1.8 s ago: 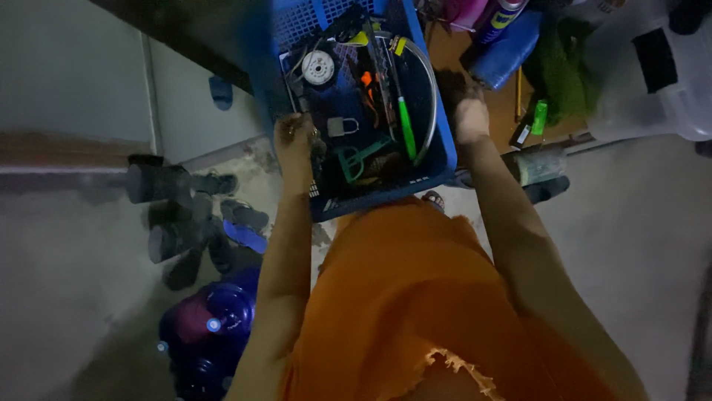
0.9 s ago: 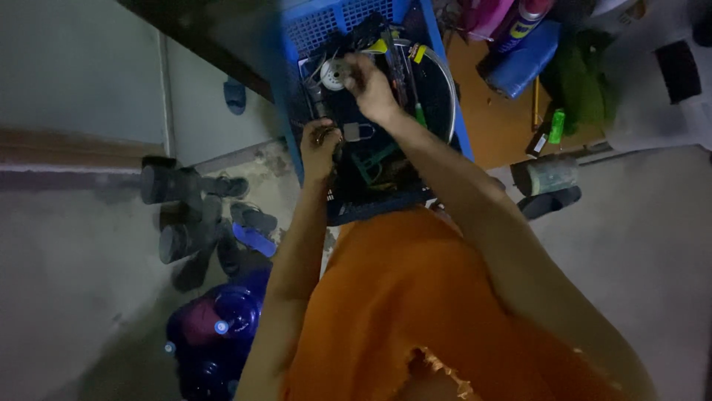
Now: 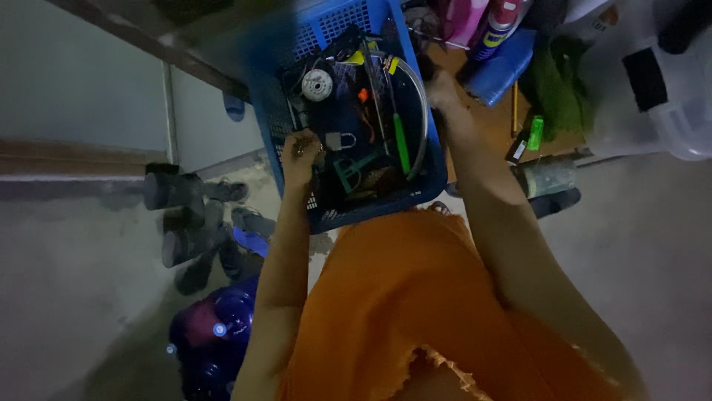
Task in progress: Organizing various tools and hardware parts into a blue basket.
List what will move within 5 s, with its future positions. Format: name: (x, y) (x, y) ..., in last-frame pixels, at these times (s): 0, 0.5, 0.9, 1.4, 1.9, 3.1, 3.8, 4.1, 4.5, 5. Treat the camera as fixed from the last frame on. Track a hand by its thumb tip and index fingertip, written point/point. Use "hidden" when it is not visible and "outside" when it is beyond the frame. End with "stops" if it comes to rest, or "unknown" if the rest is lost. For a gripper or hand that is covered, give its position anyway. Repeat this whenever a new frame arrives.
red-handled screwdriver: (436, 40) (436, 40) (436, 40) (436, 40) (436, 40) (436, 40) (436, 40) (436, 40) (436, 40) (414, 33)
flat black bar: hidden (434, 71) (453, 87) (493, 100) (478, 118) hidden hidden hidden hidden hidden
dark metal wrench: (296, 114) (296, 114) (296, 114) (296, 114) (296, 114) (288, 98) (296, 81) (287, 87) hidden hidden
left hand: (316, 145)/(311, 136) (321, 145)/(317, 137) (327, 145)/(324, 138) (335, 153)/(330, 144) (348, 154)/(350, 141) (309, 105)/(307, 124) (309, 94)/(305, 96) (312, 93)/(293, 88) (310, 116)/(300, 113) (310, 122)/(307, 114)
right hand: (413, 86)/(420, 77) (437, 81)/(440, 73) (464, 95)/(470, 96) (510, 92)/(482, 110) (496, 98)/(482, 122) (527, 78)/(510, 77) (509, 92)/(503, 102) (485, 103)/(499, 112) (449, 71)/(444, 61) (448, 67)/(443, 46)

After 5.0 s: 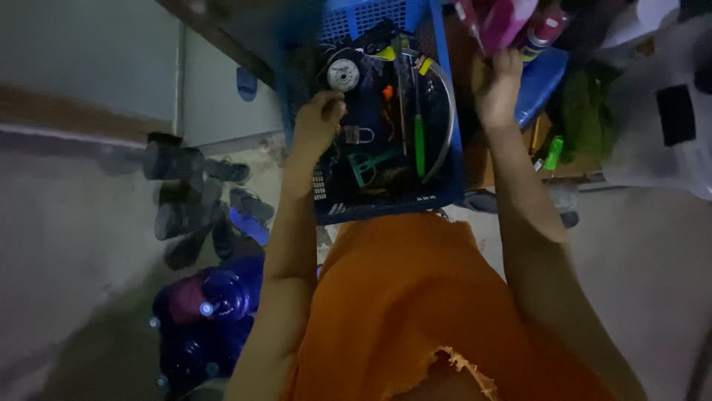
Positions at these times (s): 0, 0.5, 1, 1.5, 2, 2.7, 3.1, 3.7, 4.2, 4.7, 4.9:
black cord: (512, 127) (512, 127) (491, 110) (489, 111) (563, 75) outside (677, 179) (645, 201) outside outside outside
metal coil spring: hidden hidden hidden hidden hidden (553, 138) (636, 169) (658, 163) outside outside outside
red-handled screwdriver: (471, 25) (410, 177) (440, 163) hidden hidden hidden hidden hidden hidden hidden hidden
left hand: (341, 103)/(338, 94) (403, 172)/(413, 137) (425, 153)/(429, 126) (432, 127)/(429, 108) (435, 111)/(430, 91) (562, 143)/(566, 114) (631, 172)/(634, 146) (627, 176)/(632, 167) (679, 217)/outside outside outside
right hand: (486, 68)/(485, 46) (422, 132)/(416, 122) (479, 119)/(488, 109) (478, 117)/(486, 104) (565, 54)/(556, 53) outside (643, 155)/(639, 162) (619, 195)/(610, 185) outside outside outside

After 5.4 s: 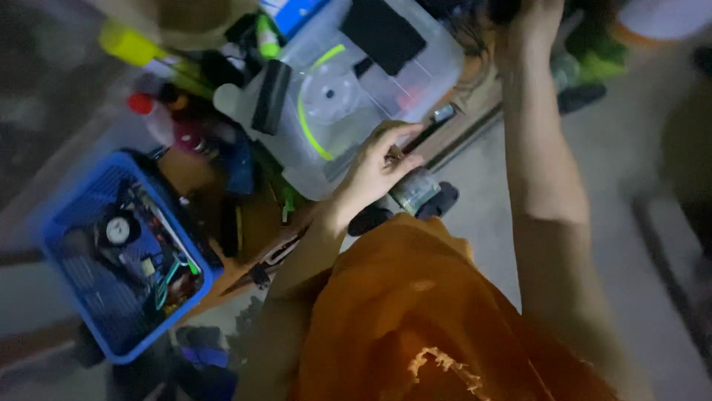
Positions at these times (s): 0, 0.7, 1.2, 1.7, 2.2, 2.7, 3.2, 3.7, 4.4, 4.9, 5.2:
blue plastic basket: (129, 254) (129, 254) (129, 254) (129, 254) (129, 254) (129, 254) (114, 260) (120, 253) (120, 253) (126, 254) (114, 262)
metal coil spring: (394, 157) (385, 116) (365, 90) (224, 239) (151, 235) (92, 231) (42, 228) stops
left hand: (419, 157)/(417, 125) (348, 100)/(364, 73) (360, 138)/(353, 115) (258, 220)/(234, 205) (173, 257)/(164, 250) (110, 226)/(114, 229) (179, 205)/(140, 195) (181, 207)/(148, 188) (181, 209)/(150, 188) (194, 214)/(162, 193) (184, 232)/(159, 212)
right hand: outside (381, 143)/(366, 100) (371, 103)/(371, 64) (259, 222)/(218, 213) (207, 272)/(178, 259) (247, 237)/(243, 227) (211, 198)/(204, 193) (161, 160)/(157, 157) (173, 156)/(171, 149) (164, 156)/(158, 151) (204, 173)/(207, 171)

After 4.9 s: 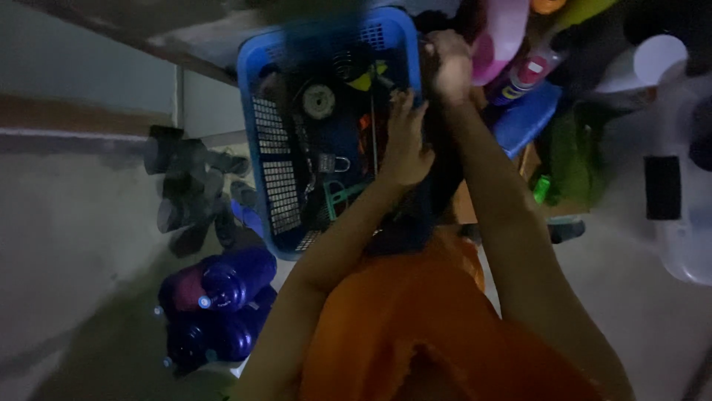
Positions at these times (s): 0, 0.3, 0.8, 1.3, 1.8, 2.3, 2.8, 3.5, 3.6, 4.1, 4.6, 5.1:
blue plastic basket: (334, 134) (322, 137) (331, 153) (336, 160) (336, 159) (328, 151) (330, 130) (340, 126) (343, 124) (351, 134) (357, 142) (340, 154)
black-handled screwdriver: hidden hidden hidden hidden hidden hidden outside (475, 24) (484, 34) (458, 71) (428, 128) (396, 140)
slim metal tool: hidden hidden (453, 60) (466, 71) hidden hidden hidden hidden hidden hidden hidden hidden
left hand: (426, 145)/(422, 100) (407, 158)/(411, 123) (411, 175)/(422, 150) (393, 176)/(391, 154) (265, 189)/(243, 162) (396, 153)/(383, 122) (415, 137)/(388, 104) (440, 123)/(404, 86) (442, 125)/(408, 85) (401, 142)/(393, 120) (288, 155)/(288, 154) (292, 159)/(295, 149)
right hand: (432, 46)/(431, 35) (419, 82)/(420, 80) (463, 92)/(464, 74) (468, 89)/(459, 92) (417, 124)/(428, 102) (417, 76)/(421, 76) outside (515, 30)/(511, 47) (521, 50)/(509, 56) (482, 86)/(487, 71) (432, 135)/(438, 122) (402, 164)/(412, 135)

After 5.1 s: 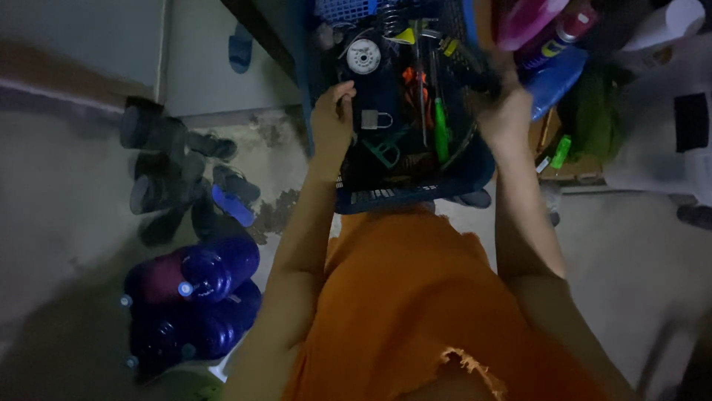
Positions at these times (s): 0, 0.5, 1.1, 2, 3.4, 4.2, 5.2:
blue plastic basket: (395, 95) (391, 96) (396, 92) (401, 93) (378, 83) (368, 67) (368, 67)
blue cylindrical container: (554, 81) (554, 81) (554, 81) (554, 81) (528, 75) (537, 85) (533, 90)
left hand: (345, 94)/(350, 83) (329, 90)/(332, 79) (305, 88)/(309, 80) (363, 97)/(366, 85) (480, 164)/(478, 103) (502, 86)/(503, 58) (490, 101)/(491, 81)
right hand: (474, 94)/(492, 60) (502, 98)/(505, 81) (398, 116)/(399, 102) (502, 104)/(501, 93) (518, 93)/(523, 92) (536, 123)/(546, 76) (591, 89)/(588, 79)

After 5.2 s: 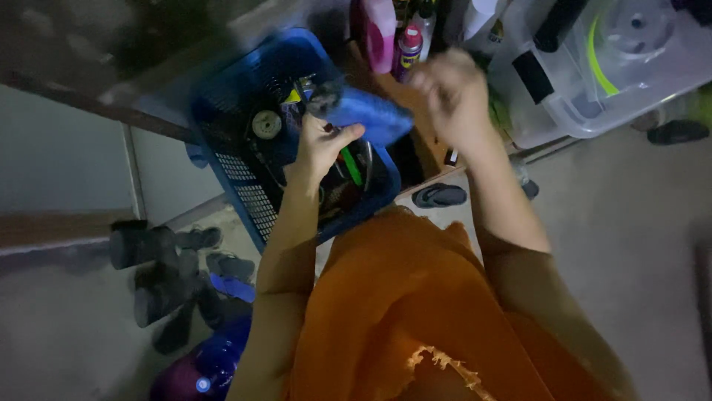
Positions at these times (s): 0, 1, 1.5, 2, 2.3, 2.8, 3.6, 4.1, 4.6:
blue cylindrical container: (362, 114) (300, 91) (269, 76) (261, 61) (274, 64) (321, 13) (330, 3) (335, 1) (333, 21)
green cloth: (500, 111) (465, 68) (383, 22) (319, 43) (371, 81) (371, 81) (371, 81) (371, 81) hidden
left hand: (360, 127)/(353, 111) (299, 110)/(274, 95) (274, 96)/(251, 81) (263, 87)/(257, 76) (279, 83)/(270, 76) (328, 28)/(305, 10) (332, 18)/outside (334, 21)/outside (379, 101)/(379, 74)
right hand: (425, 89)/(416, 83) (452, 95)/(456, 70) (400, 71)/(395, 39) (328, 97)/(322, 87) (358, 116)/(351, 105) (392, 105)/(398, 96) (404, 101)/(409, 96) (413, 83)/(419, 80) (398, 73)/(400, 71)

